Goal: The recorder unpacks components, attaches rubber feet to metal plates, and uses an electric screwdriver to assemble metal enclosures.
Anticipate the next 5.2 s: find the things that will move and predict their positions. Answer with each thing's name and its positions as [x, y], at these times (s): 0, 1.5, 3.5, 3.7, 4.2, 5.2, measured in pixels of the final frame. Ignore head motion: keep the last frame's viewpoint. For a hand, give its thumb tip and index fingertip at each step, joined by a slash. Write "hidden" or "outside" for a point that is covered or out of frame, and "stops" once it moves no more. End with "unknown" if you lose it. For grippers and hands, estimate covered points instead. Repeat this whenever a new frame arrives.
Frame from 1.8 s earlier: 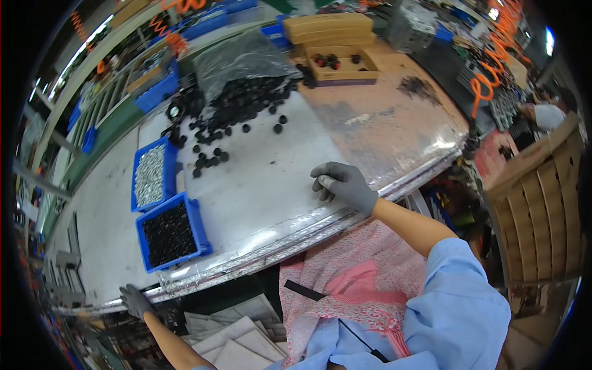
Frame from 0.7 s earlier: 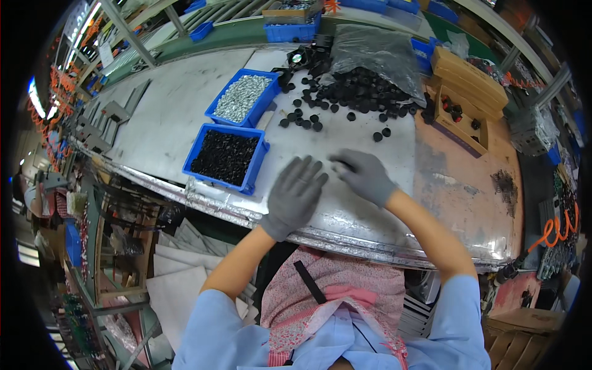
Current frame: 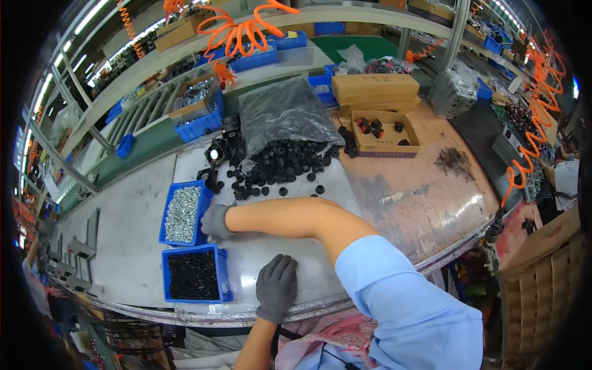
white-handled utility knife: [211, 237] hidden [415, 164] [455, 216] [400, 247] [368, 208]
clear plastic bag of red and black switches: [388, 67] [385, 66] [375, 226] [381, 240] [364, 268] [365, 250]
left hand: [293, 273]/[294, 262] [292, 278]/[290, 265] [334, 212]/[334, 213] [339, 223]/[341, 223] [329, 223]/[331, 224] [325, 228]/[322, 225]
right hand: [222, 236]/[218, 232] [403, 60]/[405, 57] [404, 157]/[400, 154] [445, 191]/[431, 180] [376, 235]/[368, 223] [371, 190]/[361, 184]

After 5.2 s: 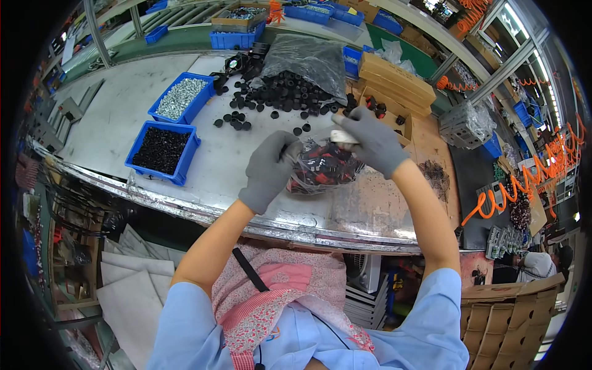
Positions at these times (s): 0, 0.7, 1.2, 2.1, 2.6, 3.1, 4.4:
white-handled utility knife: [342, 137] [372, 128] [437, 127] [444, 100] [446, 90] [432, 74] hidden
clear plastic bag of red and black switches: [324, 166] [345, 169] [385, 161] [381, 123] [397, 102] [398, 95] hidden
left hand: [298, 145]/[296, 143] [315, 164]/[321, 160] [309, 167]/[317, 159] [297, 178]/[300, 173] [297, 178]/[300, 173] [298, 177]/[301, 174] [286, 174]/[290, 168]
right hand: [351, 137]/[345, 127] [365, 138]/[365, 135] [419, 128]/[422, 133] [402, 139]/[400, 145] [431, 90]/[429, 90] [427, 75]/[433, 74] unknown

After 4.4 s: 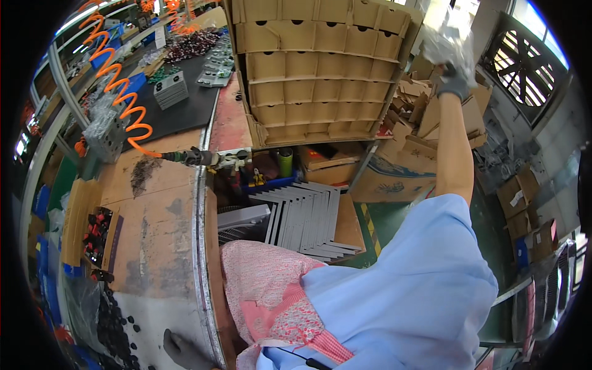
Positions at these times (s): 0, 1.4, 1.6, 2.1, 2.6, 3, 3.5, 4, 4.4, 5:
white-handled utility knife: hidden [405, 129] [405, 126] [383, 120] [138, 210] [66, 247] [65, 252] [109, 251] [166, 246] [158, 220]
clear plastic bag of red and black switches: [448, 48] [421, 136] [427, 135] [419, 135] hidden hidden hidden hidden hidden hidden
long taped cardboard box: [74, 222] [74, 222] [74, 222] [74, 222] [74, 222] [75, 222] [75, 222] [73, 234] [172, 303] [169, 308]
left hand: [172, 337]/[167, 333] [167, 343]/[163, 343] [170, 341]/[168, 339] [177, 340]/[173, 337] [164, 308]/[161, 306] [168, 303]/[164, 300] [169, 302]/[164, 298] [146, 316]/[126, 331] [184, 315]/[149, 307] [183, 281]/[147, 269]
right hand: [446, 65]/[451, 62] [409, 132]/[411, 134] [412, 131]/[418, 130] [383, 119]/[381, 111] [142, 214]/[132, 212] [75, 244]/[58, 244] [77, 250]/[60, 245] [34, 195]/[38, 191] [154, 247]/[162, 250] [155, 212]/[154, 212]

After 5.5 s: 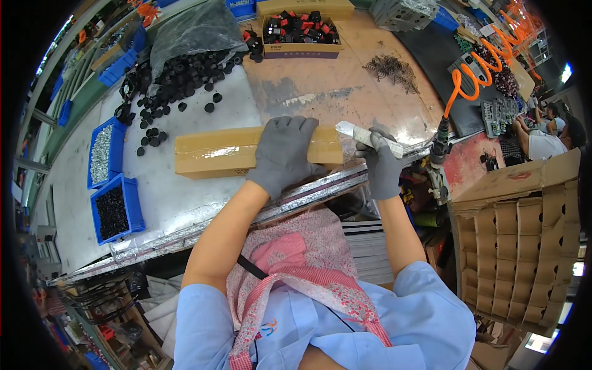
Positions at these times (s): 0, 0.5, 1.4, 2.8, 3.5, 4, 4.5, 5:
white-handled utility knife: [368, 138] [369, 158] [386, 150] [354, 164] [324, 116] [203, 152] [195, 149] [192, 149]
long taped cardboard box: [258, 151] [258, 151] [221, 161] [245, 160] [252, 154] stops
left hand: [321, 166]/[315, 124] [318, 168]/[316, 124] [239, 189]/[251, 157] [298, 180]/[292, 131] [253, 175]/[233, 130] [211, 192]/[186, 151] stops
right hand: [376, 136]/[371, 128] [373, 152]/[366, 147] [399, 150]/[394, 144] [359, 158]/[350, 152] [336, 113]/[327, 98] [196, 158]/[188, 154] [190, 155]/[185, 151] [190, 157]/[182, 157]

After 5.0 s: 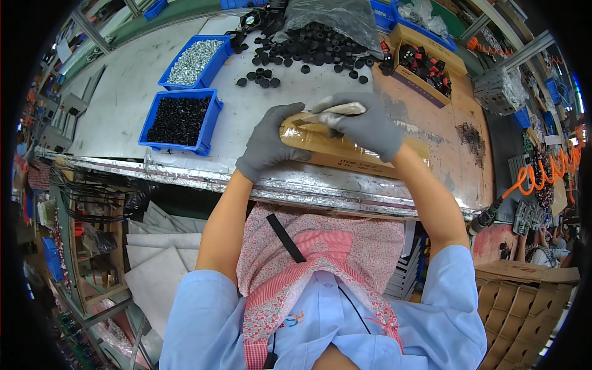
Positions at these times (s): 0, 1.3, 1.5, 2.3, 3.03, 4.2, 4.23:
white-handled utility knife: [333, 113] [344, 127] [358, 130] [457, 173] [444, 156] [264, 82] [264, 82]
left hand: [309, 158]/[300, 109] [304, 156]/[297, 109] [305, 157]/[299, 110] [302, 157]/[297, 110] [354, 165]/[354, 125] [358, 163]/[355, 130] [358, 164]/[354, 130]
right hand: [326, 118]/[318, 113] [337, 136]/[334, 127] [349, 138]/[347, 129] [447, 174]/[446, 165] [434, 159]/[431, 147] [343, 104]/[340, 65] [356, 121]/[352, 83]

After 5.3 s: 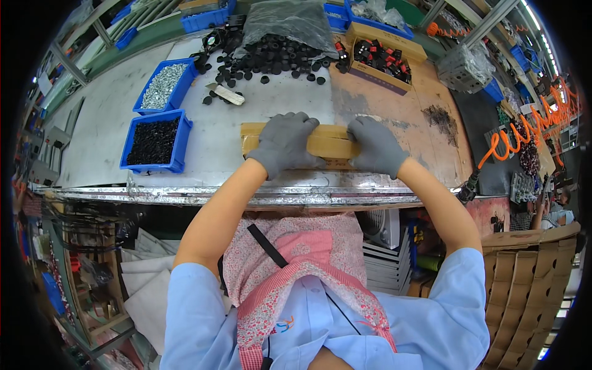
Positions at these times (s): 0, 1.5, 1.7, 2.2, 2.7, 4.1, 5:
long taped cardboard box: [316, 146] [324, 140] [323, 140] [319, 140] [314, 150] [335, 147] [332, 147]
left hand: [319, 162]/[314, 126] [291, 126]/[293, 116] [280, 131]/[283, 115] [256, 124]/[280, 113] [253, 148]/[283, 129] [331, 172]/[357, 135] [339, 172]/[350, 132]
right hand: [355, 153]/[352, 136] [379, 146]/[387, 125] [376, 146]/[388, 126] [390, 138]/[392, 126] [351, 150]/[355, 130] [365, 186]/[381, 160] [363, 166]/[372, 159]

